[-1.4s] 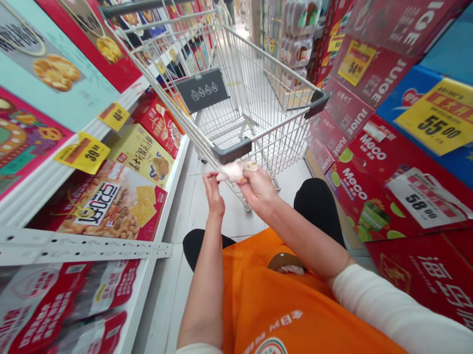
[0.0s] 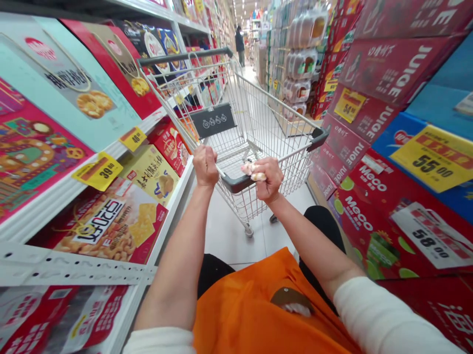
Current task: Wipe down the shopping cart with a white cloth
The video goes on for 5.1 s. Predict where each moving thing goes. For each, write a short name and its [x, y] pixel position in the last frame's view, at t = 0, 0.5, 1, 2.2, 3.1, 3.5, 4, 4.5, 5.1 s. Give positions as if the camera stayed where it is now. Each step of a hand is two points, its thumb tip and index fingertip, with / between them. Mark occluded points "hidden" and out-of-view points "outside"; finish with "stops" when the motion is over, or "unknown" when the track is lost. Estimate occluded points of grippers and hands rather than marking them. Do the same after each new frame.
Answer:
metal wire shopping cart: [238, 136] [241, 139] [236, 143] [232, 158] [212, 165] [209, 167] [209, 168] [200, 177] [199, 180]
white cloth: [254, 172] [311, 156] hidden [317, 143] [308, 139] [276, 145] [280, 142] [291, 137] [268, 148]
left hand: [208, 149]/[214, 167] [262, 149]/[259, 163] [261, 147]/[247, 154] [252, 150]/[244, 158] [231, 150]/[221, 165] [227, 157]/[220, 166] [167, 158]/[164, 180] [175, 165]/[174, 183] [143, 186]/[143, 183]
right hand: [259, 175]/[250, 177] [316, 153]/[310, 162] unknown

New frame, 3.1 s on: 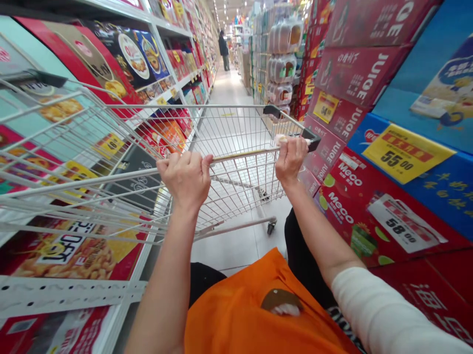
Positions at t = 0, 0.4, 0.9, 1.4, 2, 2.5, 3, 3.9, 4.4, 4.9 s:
metal wire shopping cart: [192, 172] [188, 174] [188, 175] [178, 185] [177, 189] [175, 191] [158, 202] [162, 199] [162, 195] [157, 202]
white cloth: [287, 142] [257, 148] [259, 145] [270, 141] [248, 152] [197, 167] [233, 157] [226, 159] [159, 178] [195, 184]
left hand: [211, 156]/[202, 171] [206, 163]/[200, 172] [139, 168]/[138, 190] [149, 175]/[150, 194] [114, 199]/[114, 196] [72, 215]/[79, 204] [63, 236]/[73, 205] [10, 273]/[47, 209] [22, 256]/[85, 207] outside/[67, 213]
right hand: [283, 145]/[275, 137] [245, 158]/[238, 148] [245, 150]/[237, 145] [271, 145]/[264, 138] [239, 161]/[233, 150] [173, 183]/[162, 167] [223, 167]/[218, 153] [218, 170]/[209, 154] [145, 206]/[120, 196] [195, 203]/[181, 202]

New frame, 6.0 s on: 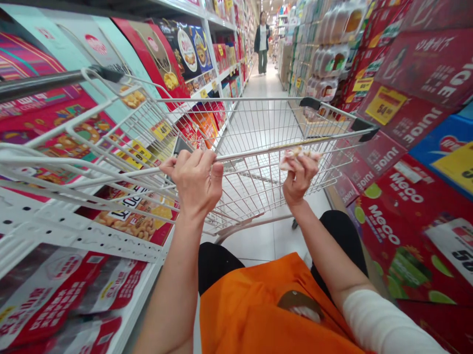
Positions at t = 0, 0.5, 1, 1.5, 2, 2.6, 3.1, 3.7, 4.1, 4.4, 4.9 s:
metal wire shopping cart: [229, 165] [236, 159] [234, 162] [230, 166] [233, 164] [243, 154] [257, 148] [266, 148] [268, 147] [273, 146] [274, 146]
white cloth: [299, 157] [250, 169] [261, 170] [304, 163] [281, 162] [292, 163] [328, 154] [352, 152] [369, 142] [371, 143] [360, 153]
left hand: [222, 164]/[218, 170] [222, 168]/[214, 171] [224, 171]/[217, 172] [222, 177]/[215, 173] [210, 176]/[206, 173] [290, 154]/[279, 150] [296, 158]/[280, 153] [290, 159]/[275, 153] [289, 158]/[274, 153] stops
right hand: [291, 167]/[285, 162] [235, 187]/[225, 187] [252, 180]/[246, 182] [287, 169]/[282, 172] [270, 178]/[267, 180] [273, 180]/[268, 183] [320, 162]/[312, 165] [345, 157]/[335, 161] [361, 148]/[353, 151] [366, 154]/[367, 139] [364, 155]/[359, 146]

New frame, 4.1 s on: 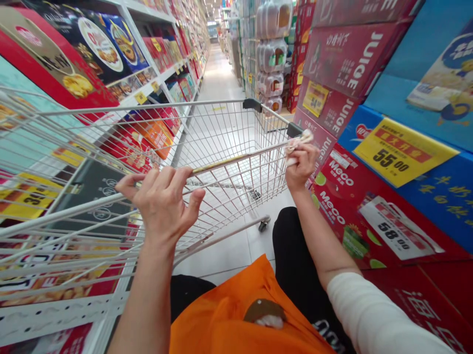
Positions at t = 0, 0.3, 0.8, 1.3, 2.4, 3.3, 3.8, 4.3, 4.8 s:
metal wire shopping cart: [174, 179] [179, 176] [181, 175] [184, 174] [168, 185] [164, 188] [161, 190] [158, 193] [153, 194]
white cloth: [298, 146] [299, 146] [295, 156] [278, 168] [266, 174] [271, 171] [278, 171] [254, 177] [277, 168]
left hand: [201, 189]/[194, 179] [201, 189]/[192, 178] [199, 189]/[191, 176] [198, 190]/[192, 176] [201, 194]/[196, 179] [203, 195]/[198, 181] [202, 197]/[196, 182] [202, 201]/[197, 181] [202, 203]/[196, 183]
right hand: [292, 153]/[287, 156] [298, 158]/[296, 143] [298, 158]/[293, 149] [283, 168]/[279, 161] [267, 178]/[259, 169] [265, 180]/[264, 164] [279, 176]/[276, 158] [246, 192]/[246, 171] [269, 177]/[274, 164]

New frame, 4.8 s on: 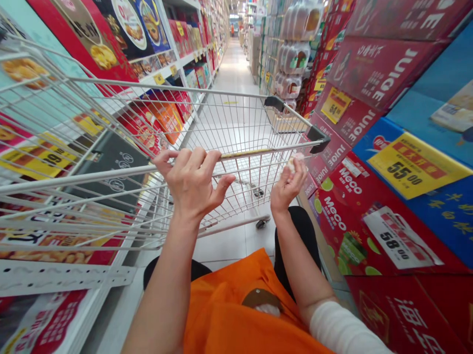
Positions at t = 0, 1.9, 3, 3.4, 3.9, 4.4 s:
metal wire shopping cart: [188, 165] [176, 172] [154, 180] [150, 183] [127, 189] [104, 197]
white cloth: [296, 163] [236, 183] [191, 187] [227, 180] [199, 182] [145, 185]
left hand: [235, 179]/[223, 164] [231, 186]/[225, 164] [103, 182]/[124, 180] [125, 183]/[138, 181] [1, 225]/[22, 194] outside/[35, 205]
right hand: [286, 171]/[293, 159] [209, 199]/[201, 190] [186, 197]/[178, 200] [227, 188]/[217, 191] [200, 190]/[190, 190] [141, 203]/[116, 203]

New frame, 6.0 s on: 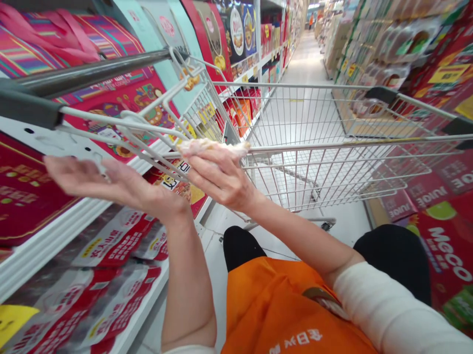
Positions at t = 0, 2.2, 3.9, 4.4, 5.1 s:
metal wire shopping cart: [270, 152] [265, 156] [275, 150] [273, 148] [284, 143]
white cloth: [218, 149] [249, 173] [243, 174] [253, 182] [256, 176]
left hand: [213, 161]/[220, 153] [187, 166]/[191, 157] [202, 168]/[211, 171] [206, 166]/[210, 166] [231, 174]/[222, 165]
right hand: [197, 181]/[186, 179] [229, 193]/[216, 177] [235, 191]/[220, 183] [248, 200]/[235, 193] [248, 198]/[237, 193]

